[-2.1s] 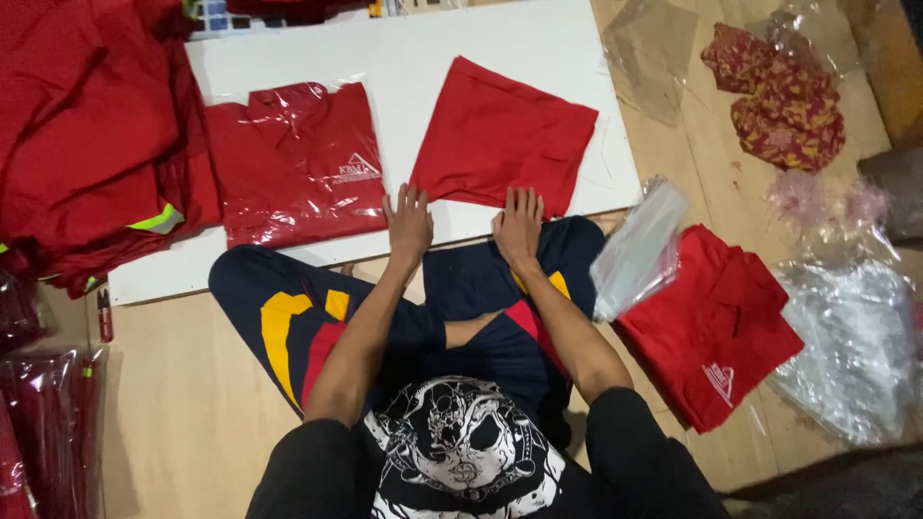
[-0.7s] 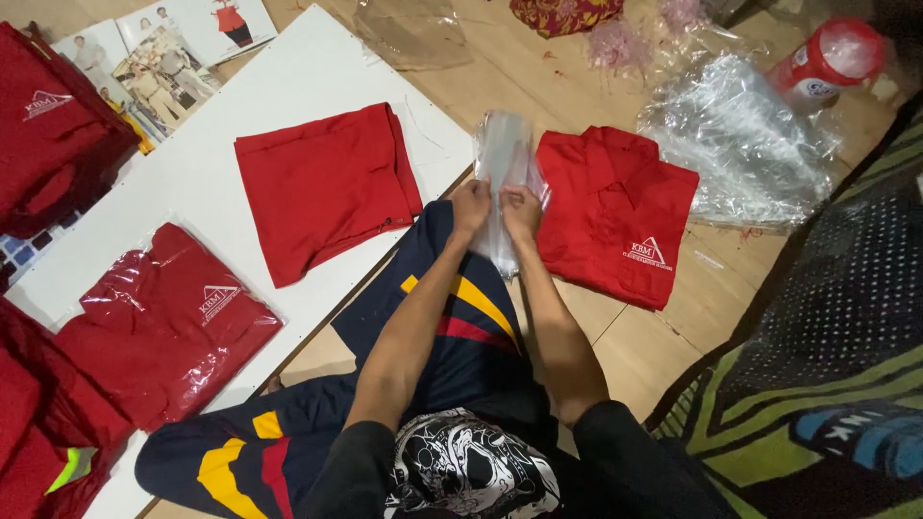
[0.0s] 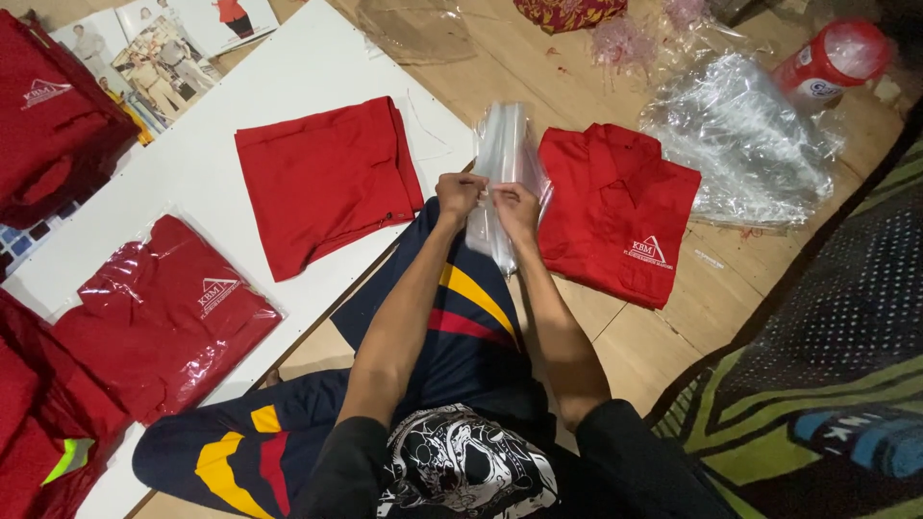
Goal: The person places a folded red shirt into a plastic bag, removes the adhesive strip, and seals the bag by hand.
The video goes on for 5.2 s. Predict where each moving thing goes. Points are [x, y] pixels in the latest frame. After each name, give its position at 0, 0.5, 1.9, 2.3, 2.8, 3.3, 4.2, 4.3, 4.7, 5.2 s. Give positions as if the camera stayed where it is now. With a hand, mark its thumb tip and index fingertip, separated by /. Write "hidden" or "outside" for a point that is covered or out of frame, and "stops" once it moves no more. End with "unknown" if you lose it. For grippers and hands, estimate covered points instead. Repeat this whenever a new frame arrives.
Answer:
clear plastic bag: [505, 182] [510, 181] [372, 180] [272, 234] [275, 241] [217, 269] [300, 214] [308, 208] [325, 202] [324, 193]
left hand: [481, 184]/[487, 180] [488, 176]/[490, 172] [286, 167]/[281, 177] [183, 283]/[153, 290] [193, 306]/[146, 300] [99, 313]/[53, 284] [311, 259]/[319, 224] [319, 240]/[322, 212] [320, 223]/[310, 209] [270, 228]/[256, 209]
right hand: [493, 192]/[494, 187] [523, 203]/[533, 192] [454, 190]/[461, 178] [372, 222]/[381, 198] [380, 223]/[388, 212] [314, 265]/[313, 258] [365, 245]/[370, 243] [355, 260]/[368, 263] [348, 253]/[348, 258] [330, 265]/[335, 272]

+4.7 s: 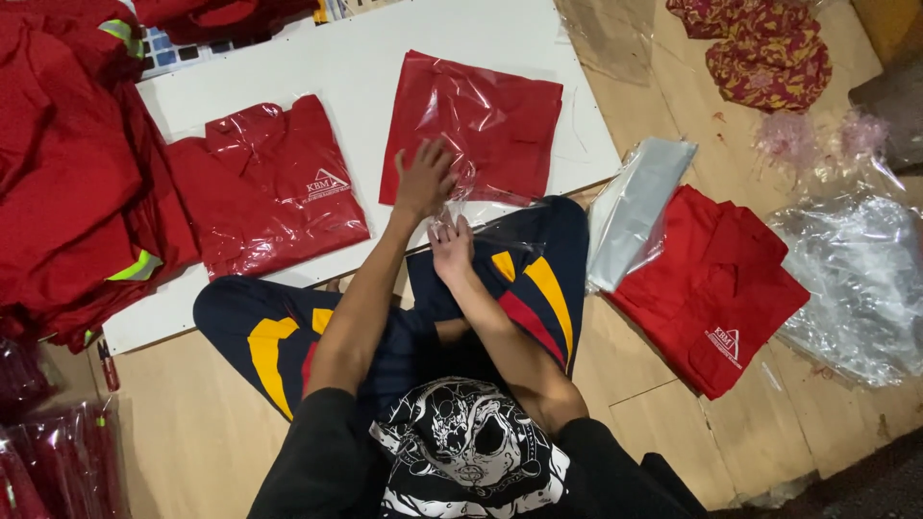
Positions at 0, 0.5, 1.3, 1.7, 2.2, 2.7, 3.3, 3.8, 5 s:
clear plastic bag: [469, 159] [472, 150] [472, 150] [471, 148] [442, 153] [312, 171] [331, 175] [346, 173] [357, 160]
left hand: [459, 176]/[454, 158] [410, 158]/[405, 134] [394, 152]/[394, 128] [394, 152]/[394, 128] [372, 148]/[370, 111] [244, 213]/[223, 193] [275, 199]/[235, 168] [394, 232]/[405, 199] [393, 209]/[391, 199]
right hand: [462, 213]/[459, 218] [443, 217]/[442, 225] [505, 166]/[522, 145] [505, 166]/[525, 141] [488, 166]/[507, 133] [402, 205]/[424, 189] [423, 166]/[426, 150] [430, 154]/[444, 144] [433, 163]/[459, 146]

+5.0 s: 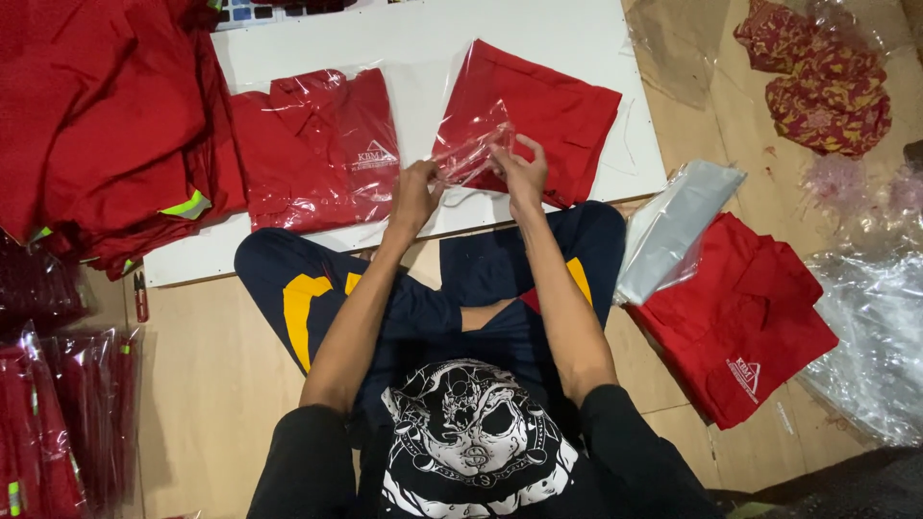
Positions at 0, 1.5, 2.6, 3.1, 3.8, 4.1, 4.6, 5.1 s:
clear plastic bag: [418, 133] [418, 101] [407, 112] [417, 117] [451, 116] [471, 125] [489, 132] [483, 141]
left hand: [443, 186]/[443, 176] [424, 210]/[406, 148] [415, 143]/[421, 132] [404, 126]/[409, 102] [445, 141]/[449, 119] [491, 166]/[489, 158] [529, 200]/[528, 187] [534, 227]/[534, 215]
right hand: [492, 146]/[518, 135] [406, 165]/[407, 158] [422, 175]/[421, 161] [432, 171]/[433, 153] [461, 171]/[454, 162] [469, 171]/[470, 154] [439, 128]/[463, 111] [428, 168]/[437, 108]

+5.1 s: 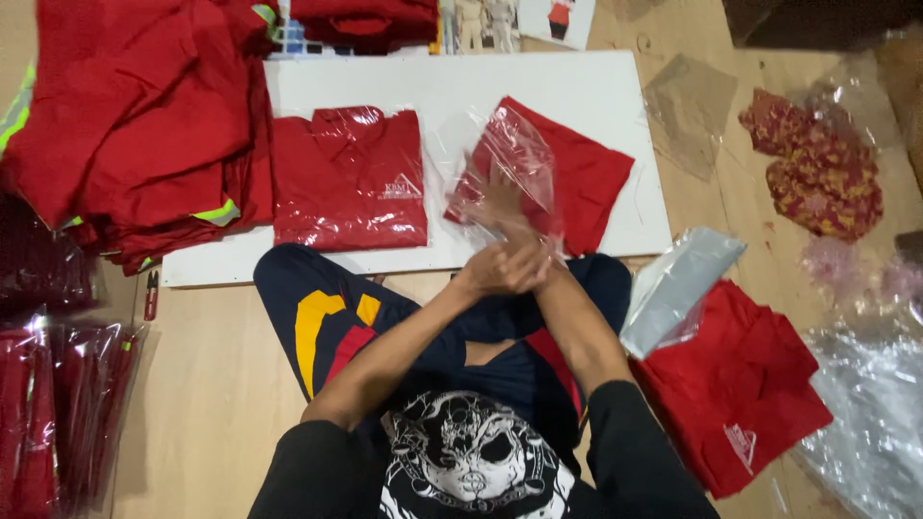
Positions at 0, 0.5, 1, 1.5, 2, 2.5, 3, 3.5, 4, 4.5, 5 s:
folded plain red garment: [545, 174] [545, 174] [545, 174] [545, 174] [545, 174] [545, 174] [545, 174] [545, 174] [552, 162] [567, 154] [564, 162]
clear plastic bag: [505, 187] [512, 200] [496, 184] [466, 182] [401, 180] [405, 172] [404, 158] [381, 158] [362, 170] stops
left hand: [547, 270]/[547, 259] [529, 246]/[516, 219] [407, 166]/[399, 170] [360, 162]/[364, 168] [307, 145]/[320, 158] [428, 192]/[374, 143] [433, 199]/[445, 160] [402, 198]/[402, 161] [459, 206]/[434, 152] [501, 167]/[475, 150] [498, 170]/[472, 167]
right hand: [449, 205]/[464, 153] [451, 214]/[455, 146] [455, 191]/[451, 161] [468, 193]/[507, 161] [446, 214]/[470, 173] [442, 189]/[460, 156] [435, 219]/[434, 209] [562, 212]/[617, 211] [580, 203]/[608, 207] [593, 197]/[615, 193] [583, 198]/[596, 208]

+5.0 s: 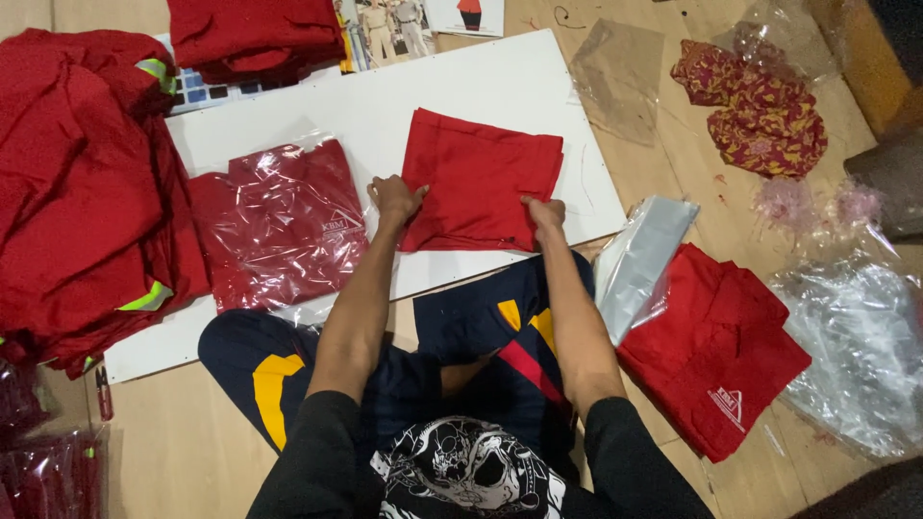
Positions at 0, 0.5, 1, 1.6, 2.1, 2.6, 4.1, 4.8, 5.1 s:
folded plain red garment: [480, 182] [485, 194] [479, 197] [476, 194] [472, 199] [467, 207] [411, 223] [444, 228] [444, 230]
clear plastic bag: [281, 226] [281, 226] [281, 226] [281, 226] [281, 226] [281, 226] [347, 167] [351, 171] [404, 179]
left hand: [429, 189]/[404, 190] [432, 199]/[425, 190] [426, 198]/[416, 192] [437, 198]/[414, 185] [466, 210]/[448, 171] [486, 241]/[466, 202] [386, 162]/[390, 141] [399, 157]/[399, 134] [431, 138]/[424, 150]
right hand: [522, 197]/[539, 203] [528, 197]/[553, 187] [535, 190]/[553, 196] [526, 191]/[543, 187] [500, 199]/[485, 179] [463, 194]/[479, 195] [480, 203]/[467, 194] [481, 209]/[474, 203] [477, 226]/[461, 209]

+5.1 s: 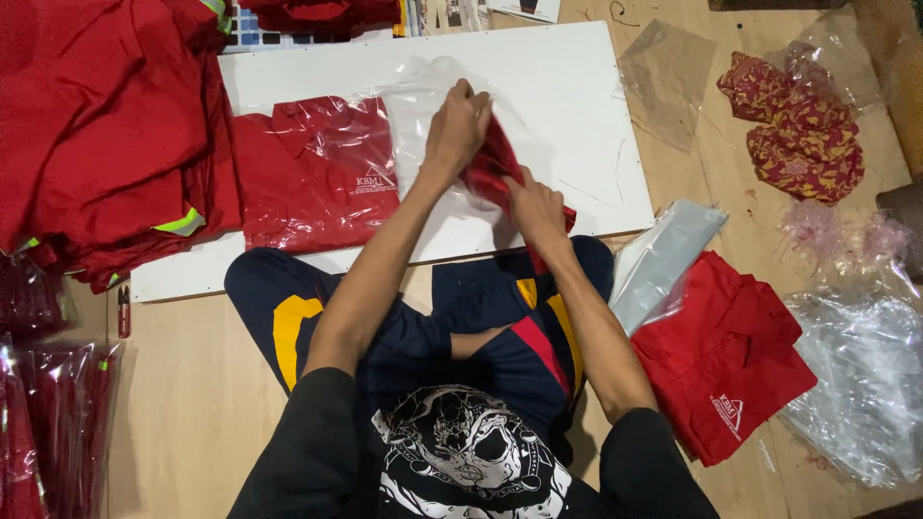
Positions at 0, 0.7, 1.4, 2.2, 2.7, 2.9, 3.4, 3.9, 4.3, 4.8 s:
folded plain red garment: [508, 180] [494, 162] [494, 164] [498, 173] [494, 173] [493, 172] [492, 181] [488, 181] stops
clear plastic bag: [461, 137] [479, 141] [481, 148] [483, 149] [476, 144] [474, 145] [474, 146] [475, 144] [474, 141] [470, 137]
left hand: [492, 101]/[482, 113] [535, 203]/[536, 197] [446, 160]/[443, 177] [445, 187]/[447, 180] [433, 185]/[437, 186] [425, 187]/[431, 188] [416, 189]/[421, 196] [414, 182]/[416, 186] [409, 182]/[413, 188] [418, 178]/[412, 182]
right hand: [519, 198]/[505, 180] [505, 181]/[509, 173] [491, 170]/[500, 154] [460, 172]/[461, 157] [455, 184]/[451, 154] [449, 187]/[444, 160] [494, 137]/[521, 114] [448, 179]/[447, 149] [433, 187]/[429, 152] [421, 183]/[420, 151]

